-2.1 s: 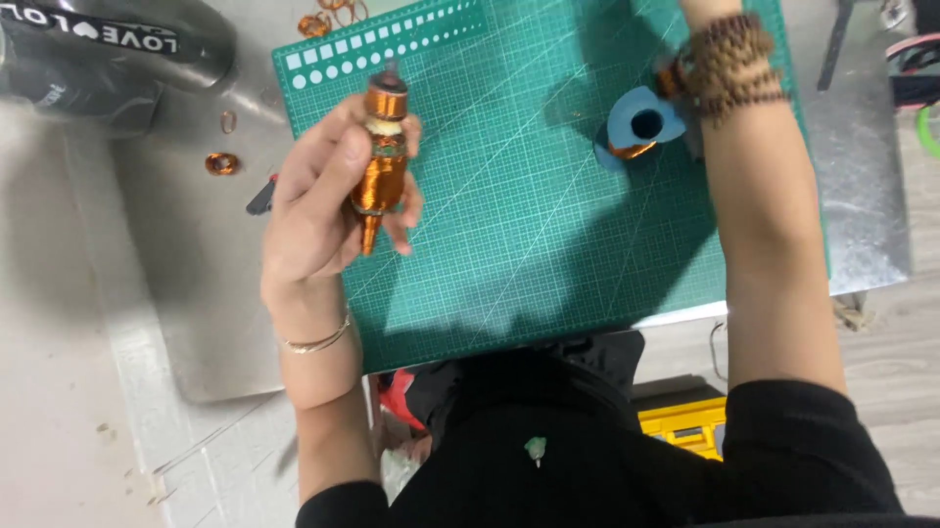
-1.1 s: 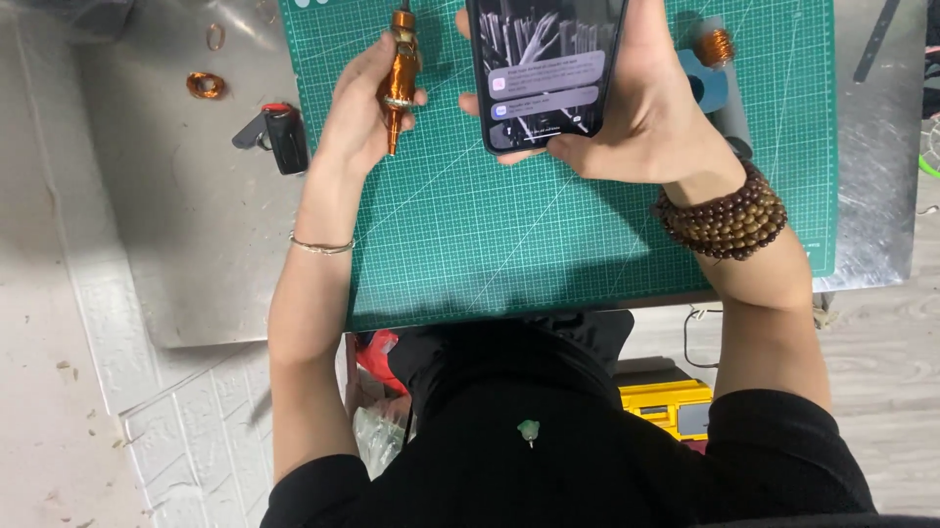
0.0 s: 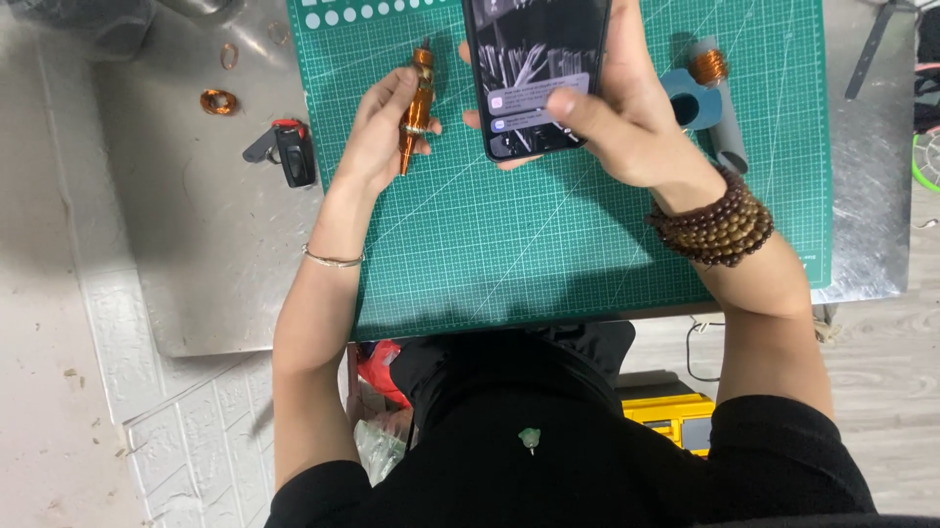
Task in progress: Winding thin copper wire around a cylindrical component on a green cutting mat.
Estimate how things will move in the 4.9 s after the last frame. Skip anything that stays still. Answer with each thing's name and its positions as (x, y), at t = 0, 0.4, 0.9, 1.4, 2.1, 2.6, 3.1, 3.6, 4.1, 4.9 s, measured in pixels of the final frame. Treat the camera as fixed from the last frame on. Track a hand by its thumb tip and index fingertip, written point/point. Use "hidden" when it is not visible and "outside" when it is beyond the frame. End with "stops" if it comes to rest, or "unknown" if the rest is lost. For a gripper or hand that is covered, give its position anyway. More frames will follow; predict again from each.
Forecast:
copper-wound cylindrical armature: (417, 107) (417, 106) (420, 111) (423, 112) (426, 120) stops
black smartphone: (538, 50) (531, 24) (554, 54) (645, 179) (619, 204) (619, 196) (604, 203) (589, 206) (567, 208) (561, 213)
left hand: (413, 71)/(433, 71) (414, 71)/(422, 87) (424, 76)/(432, 84) (428, 81)/(436, 87) (431, 84)/(441, 90) (432, 88)/(437, 94) (429, 90)/(434, 95) stops
right hand: (551, 106)/outside (527, 129)/(554, 13) (551, 145)/(582, 32) (670, 212)/(651, 129) (652, 226)/(634, 159) (590, 284)/(652, 173) (584, 285)/(632, 190) (561, 257)/(611, 182) (568, 256)/(593, 181) (571, 259)/(582, 184)

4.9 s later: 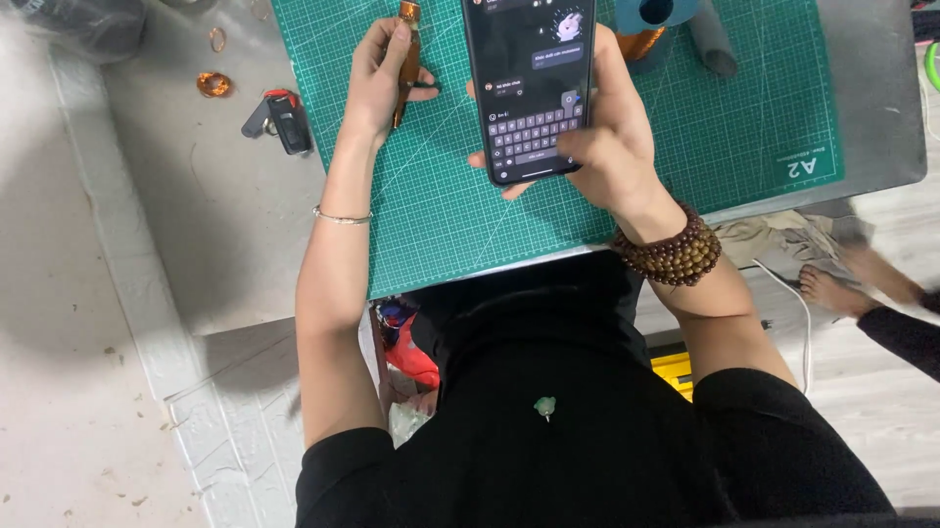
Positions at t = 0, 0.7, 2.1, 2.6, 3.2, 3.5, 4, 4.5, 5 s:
black smartphone: (530, 76) (521, 60) (525, 48) (526, 54) (527, 57) (525, 48) (527, 56) (524, 54) (517, 54)
right hand: (548, 127)/(546, 38) (522, 134)/(535, 8) (552, 117)/(536, 14) (553, 102)/(541, 17) (509, 121)/(543, 13) (527, 124)/(541, 16) (551, 91)/(543, 28) (515, 130)/(543, 17) (529, 114)/(532, 10)

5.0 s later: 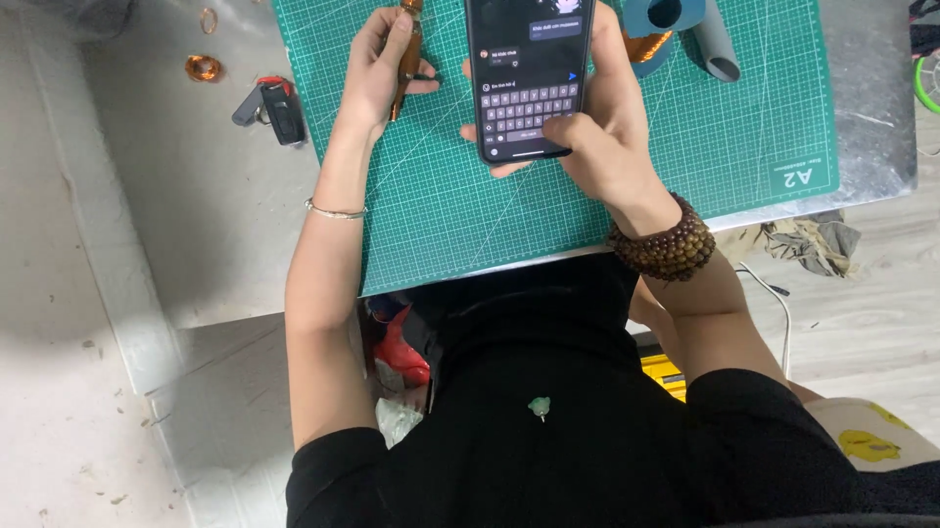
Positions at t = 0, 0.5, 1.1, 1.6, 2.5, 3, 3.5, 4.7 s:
black smartphone: (530, 56) (532, 48) (544, 44) (555, 45) (551, 45) (557, 45) (547, 46) (545, 54)
right hand: (539, 117)/(549, 12) (548, 105)/(553, 2) (561, 91)/outside (519, 116)/(568, 5) (516, 108)/(566, 4) (536, 100)/outside (521, 94)/(560, 13) (529, 121)/(564, 15)

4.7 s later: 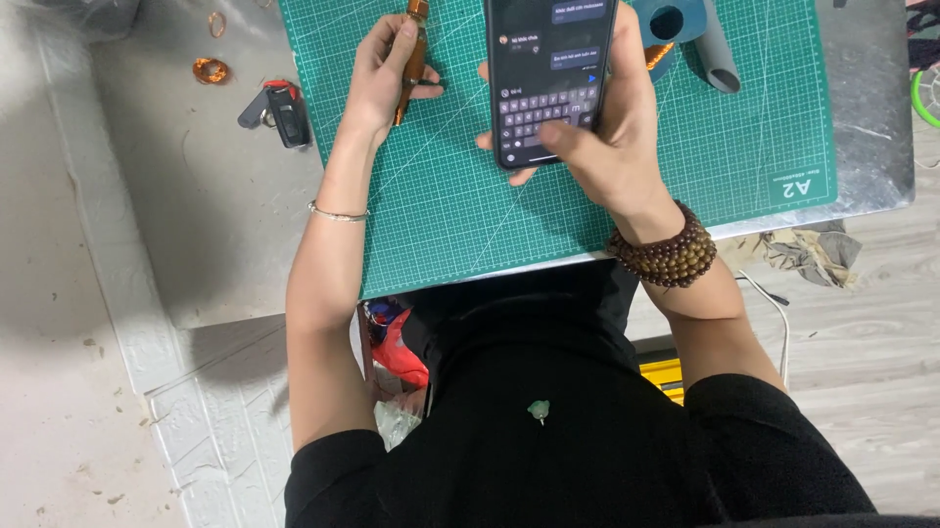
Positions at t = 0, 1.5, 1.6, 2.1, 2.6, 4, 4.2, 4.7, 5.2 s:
right hand: (533, 127)/(568, 24) (520, 111)/(569, 17) (515, 117)/(566, 20) (533, 130)/(560, 20) (541, 117)/(559, 32) (503, 127)/(560, 14) (526, 131)/(561, 5) (537, 117)/(556, 15) (531, 130)/(561, 7)

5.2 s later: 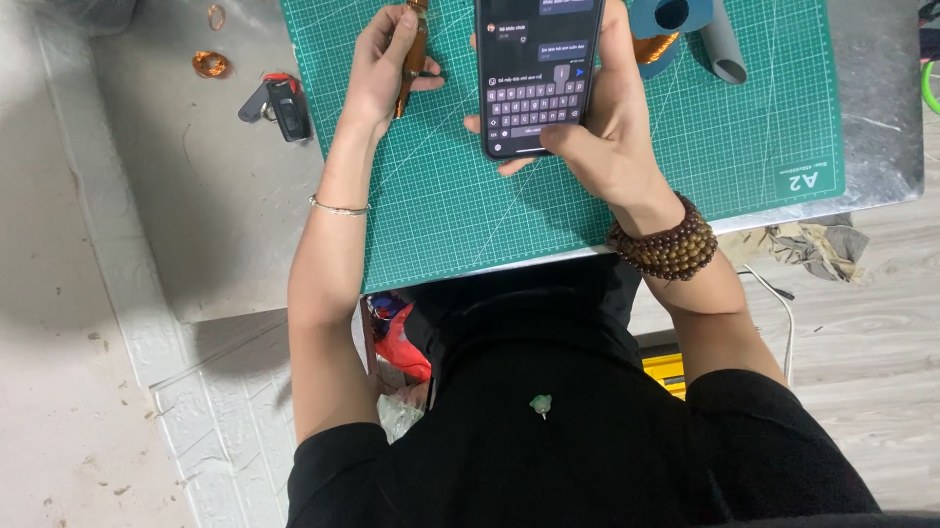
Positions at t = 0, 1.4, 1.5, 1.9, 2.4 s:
black smartphone: (538, 53) (529, 57) (530, 59) (539, 51) (584, 1)
left hand: (415, 20)/(419, 35) (414, 21)/(426, 21) stops
right hand: (533, 121)/outside (530, 125)/outside (528, 125)/outside (579, 82)/outside (631, 3)/outside

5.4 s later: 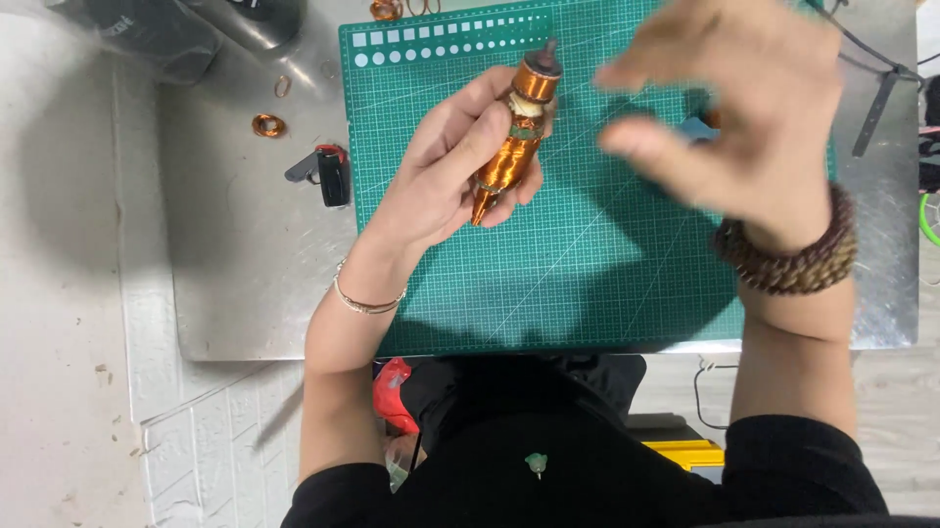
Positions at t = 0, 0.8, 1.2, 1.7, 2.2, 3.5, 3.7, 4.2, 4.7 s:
copper-wound cylindrical armature: (515, 141) (501, 122) (517, 130) (533, 145) (467, 131) (494, 148) (496, 150) (522, 183) (528, 194)
left hand: (505, 113)/(549, 105) (514, 147)/(526, 80) (510, 134)/(540, 88) (512, 137)/(555, 111) (454, 135)/(486, 100) (476, 141)/(524, 115) (471, 138)/(534, 117) (504, 156)/(565, 165) (523, 167)/(565, 181)
right hand: (593, 147)/(602, 101) (574, 108)/(581, 103) (577, 105)/(582, 99) (588, 123)/(591, 115) (580, 101)/(581, 121) (570, 164)/(583, 159) (557, 202)/(558, 202) (580, 162)/(577, 176) (562, 156)/(582, 185)

